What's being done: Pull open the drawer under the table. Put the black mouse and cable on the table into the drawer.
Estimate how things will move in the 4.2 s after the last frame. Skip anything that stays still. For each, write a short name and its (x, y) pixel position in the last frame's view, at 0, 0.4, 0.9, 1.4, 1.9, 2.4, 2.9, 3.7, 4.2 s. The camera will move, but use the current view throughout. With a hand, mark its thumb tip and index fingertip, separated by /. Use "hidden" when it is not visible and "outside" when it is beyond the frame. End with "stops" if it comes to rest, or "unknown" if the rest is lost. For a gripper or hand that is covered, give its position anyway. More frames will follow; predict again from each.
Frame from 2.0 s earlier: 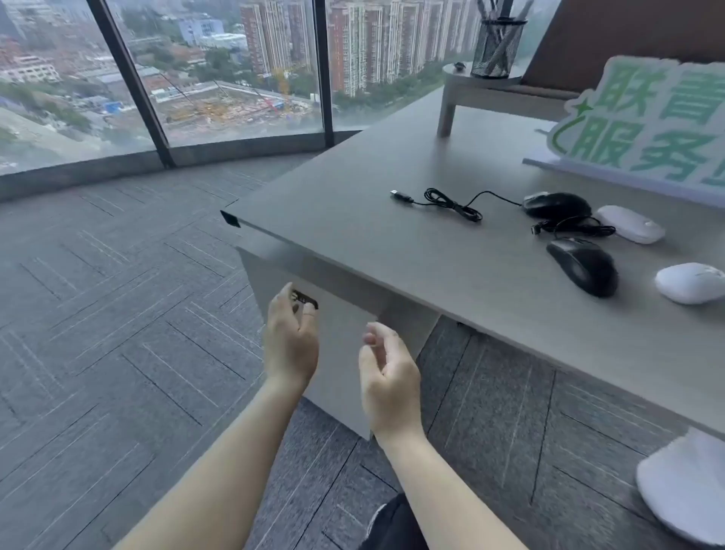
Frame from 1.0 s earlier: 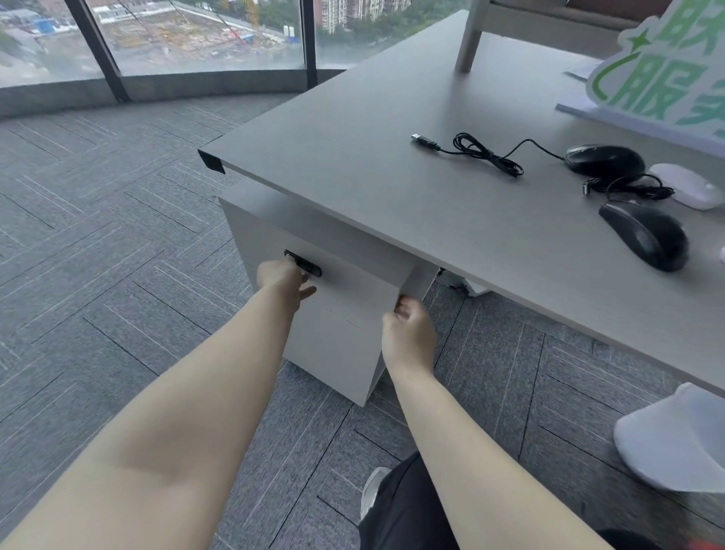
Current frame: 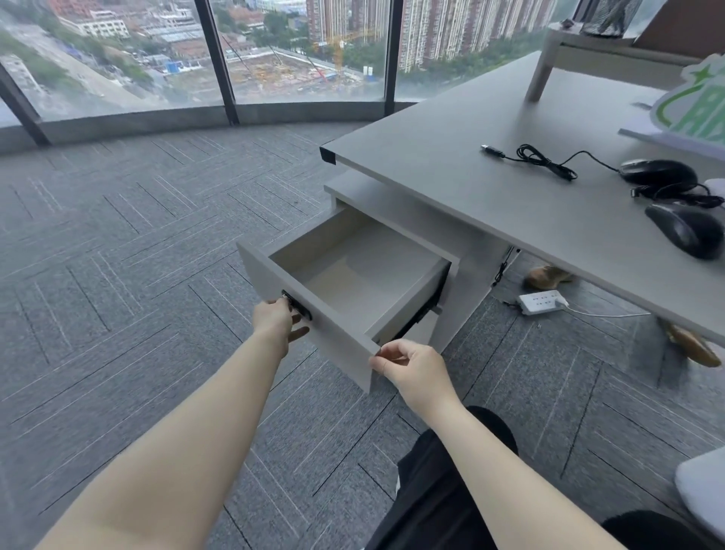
grey top drawer with lock: (338, 289) (326, 298) (315, 306) (320, 275) stops
black wired mouse with trailing cable: (658, 175) (658, 175) (658, 175) (658, 175) (658, 175) (671, 174) (656, 184) (631, 84) outside
black wired mouse with bundled cable: (685, 229) (685, 229) (685, 229) (685, 229) (685, 229) (693, 215) (699, 210) (705, 156) (540, 133)
left hand: (286, 303)/(288, 302) (254, 323)/(262, 323) (231, 341)/(239, 343) (267, 283)/(267, 273) (649, 207)/(638, 193) (664, 184)/(677, 152) (677, 192)/(658, 173) (640, 108)/(612, 92) (496, 20)/(467, 1)
right hand: (369, 357)/(374, 360) (338, 393)/(349, 394) (313, 421)/(325, 422) (392, 341)/(386, 348) (709, 221)/(722, 198) (674, 214)/(682, 202) (674, 220)/(698, 185) (660, 170)/(690, 141) (495, 147)/(514, 113)

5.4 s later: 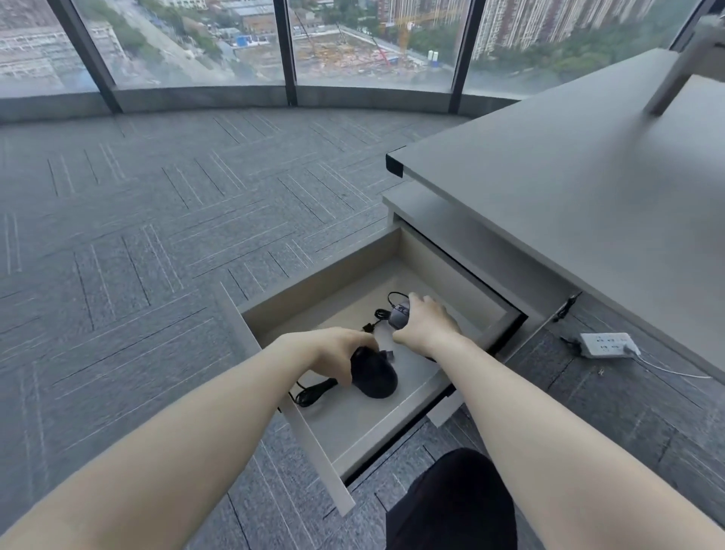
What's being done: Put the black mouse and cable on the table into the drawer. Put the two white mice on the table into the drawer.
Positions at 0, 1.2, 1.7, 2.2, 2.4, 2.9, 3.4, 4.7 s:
black wired mouse with trailing cable: (372, 372) (361, 398) stops
black wired mouse with bundled cable: (410, 322) (409, 350) stops
slim white mouse: outside outside outside outside outside outside (368, 290) (348, 298)
rounded white mouse: outside outside outside outside outside outside (459, 278) (401, 283)
left hand: (345, 379)/(376, 354) (428, 332)/(443, 325) outside outside outside outside (394, 303)/(365, 272) (357, 301)/(335, 308)
right hand: (397, 334)/(409, 308) (494, 277)/(480, 263) outside outside outside outside (450, 293)/(455, 252) (409, 296)/(400, 278)

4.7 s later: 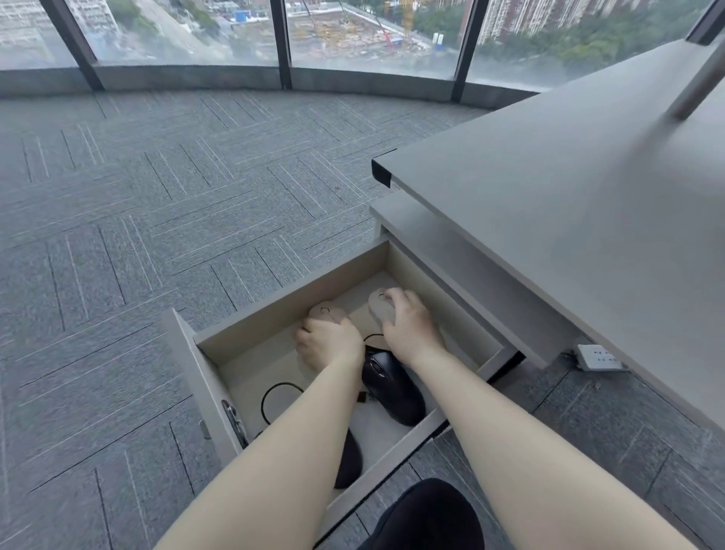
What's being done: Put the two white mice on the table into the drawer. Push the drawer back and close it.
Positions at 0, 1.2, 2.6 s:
grey top drawer with lock: (323, 380) (326, 416) (439, 310)
slim white mouse: (327, 319) (317, 387) hidden
rounded white mouse: (386, 306) (381, 416) hidden
left hand: (337, 324)/(313, 330) (221, 478)/(239, 434) (442, 323)/(431, 288)
right hand: (395, 321)/(387, 299) outside/(298, 533) (510, 358)/(538, 354)

